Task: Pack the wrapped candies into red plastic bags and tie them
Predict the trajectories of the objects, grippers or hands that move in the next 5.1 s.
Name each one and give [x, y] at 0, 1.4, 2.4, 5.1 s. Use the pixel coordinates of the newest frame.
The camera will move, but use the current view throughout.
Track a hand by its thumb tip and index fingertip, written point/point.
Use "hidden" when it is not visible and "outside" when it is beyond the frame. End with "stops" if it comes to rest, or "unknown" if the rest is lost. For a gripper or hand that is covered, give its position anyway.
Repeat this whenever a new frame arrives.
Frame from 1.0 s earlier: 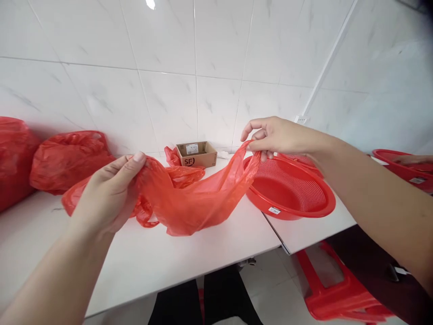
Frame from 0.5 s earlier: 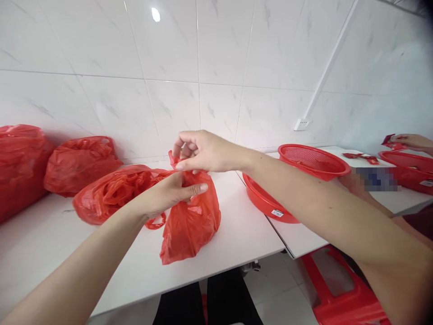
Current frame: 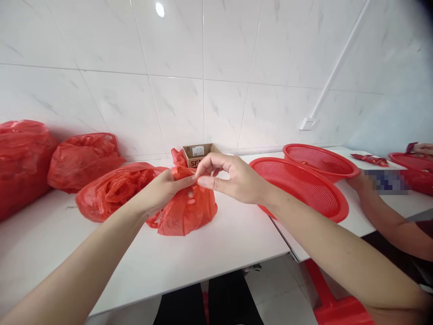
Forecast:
red plastic bag: [186, 206] [204, 230] [197, 209] hidden
left hand: [200, 177]/[196, 188] [208, 195]/[206, 209] [190, 186]/[194, 190] unknown
right hand: [200, 176]/[199, 174] [194, 179]/[195, 182] [209, 193]/[205, 195] [207, 222]/[207, 226]

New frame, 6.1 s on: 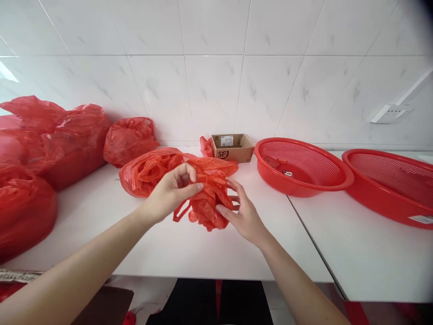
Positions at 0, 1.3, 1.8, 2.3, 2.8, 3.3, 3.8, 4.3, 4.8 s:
red plastic bag: [208, 200] [254, 203] [234, 216] [236, 209] [255, 210] [234, 202] [242, 195] [245, 220] [261, 228]
left hand: [205, 184]/[193, 183] [237, 197]/[231, 179] [201, 208]/[202, 206] [213, 202]/[211, 201] [214, 209]/[208, 206] [245, 217]/[243, 214] [190, 212]/[195, 216] [224, 201]/[223, 193] [225, 207]/[218, 190]
right hand: [219, 206]/[223, 183] [251, 209]/[256, 204] [284, 214]/[283, 218] [250, 211]/[250, 199] [293, 194]/[283, 195] [242, 209]/[248, 217] [294, 186]/[296, 189] [250, 201]/[259, 201] [285, 196]/[280, 195]

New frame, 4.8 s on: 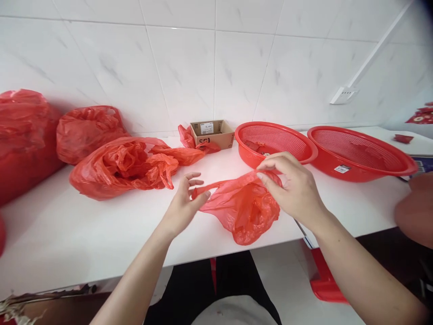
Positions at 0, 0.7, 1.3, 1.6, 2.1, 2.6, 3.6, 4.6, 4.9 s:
red plastic bag: [245, 206] [245, 200] [229, 197] [227, 198] [234, 212] [231, 215] [219, 206] stops
dark red candy with white emblem: hidden hidden hidden hidden [266, 157] [269, 167] [205, 198] stops
red candy with white patterned edge: hidden hidden hidden hidden [246, 163] [246, 163] [236, 154] [211, 194] [211, 194]
red candy with round logo: hidden hidden hidden hidden hidden [283, 188] [283, 188] [287, 192] [290, 194]
left hand: [210, 192]/[202, 177] [218, 188]/[216, 188] [194, 200]/[200, 178] [197, 187]/[207, 177] [208, 174]/[214, 174] [202, 174]/[209, 175] [197, 169]/[203, 165] [195, 167]/[201, 164] [195, 167]/[200, 163]

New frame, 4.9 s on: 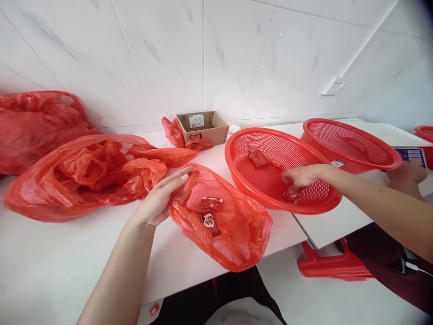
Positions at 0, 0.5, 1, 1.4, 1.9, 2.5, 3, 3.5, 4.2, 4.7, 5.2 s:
red plastic bag: [222, 219] [220, 221] [215, 223] [215, 222] [212, 222] [213, 223] [210, 231] [205, 237] [184, 230] [176, 263] [186, 256]
red candy with round logo: [291, 193] [220, 193] [190, 219] [190, 219] [190, 219] [190, 219] [190, 219] [190, 219] hidden hidden hidden
orange-red wrapped candy: [276, 164] [272, 163] [268, 163] [251, 172] [200, 209] [200, 209] [200, 209] hidden hidden hidden hidden
large red wrapped candy: [258, 159] [258, 159] [258, 159] [257, 160] [257, 161] [206, 245] [206, 245] [206, 245] hidden hidden hidden
small red wrapped candy: hidden hidden hidden hidden hidden hidden [256, 168] [200, 226] hidden hidden hidden
left hand: [188, 175]/[194, 167] [189, 176]/[194, 168] [187, 174]/[191, 167] [186, 176]/[191, 166] [185, 175]/[189, 166] [184, 174]/[188, 164] [182, 174]/[187, 164] [182, 186]/[174, 164] unknown
right hand: [292, 196]/[291, 188] [228, 180]/[225, 170] [267, 171]/[264, 163] [238, 162]/[234, 159] [263, 171]/[253, 161] [229, 171]/[218, 159] [261, 170]/[254, 169] [216, 239]/[202, 226] [293, 161]/[279, 168] [260, 220]/[252, 194] unknown

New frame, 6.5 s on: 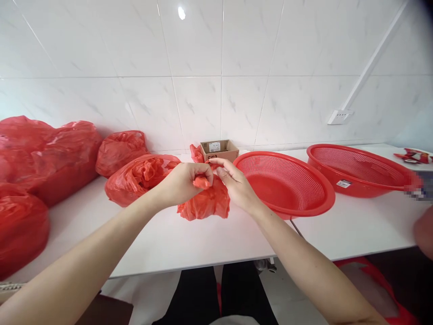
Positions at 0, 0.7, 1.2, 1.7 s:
red plastic bag: [204, 197] [212, 202] [222, 223] [214, 215]
left hand: [205, 185]/[210, 186] [187, 204]/[193, 215] [220, 188]/[219, 199] [217, 186]/[215, 197]
right hand: [218, 167]/[209, 161] [238, 172]/[237, 178] [218, 173]/[218, 175] [209, 177]/[201, 176]

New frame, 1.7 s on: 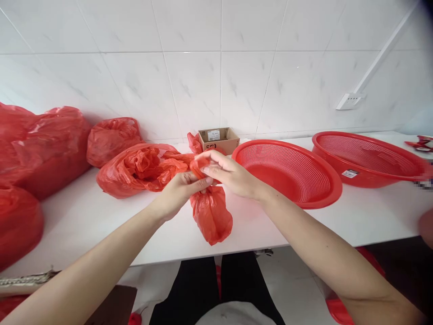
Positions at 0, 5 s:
left hand: [215, 179]/[212, 190] [224, 206]/[226, 198]

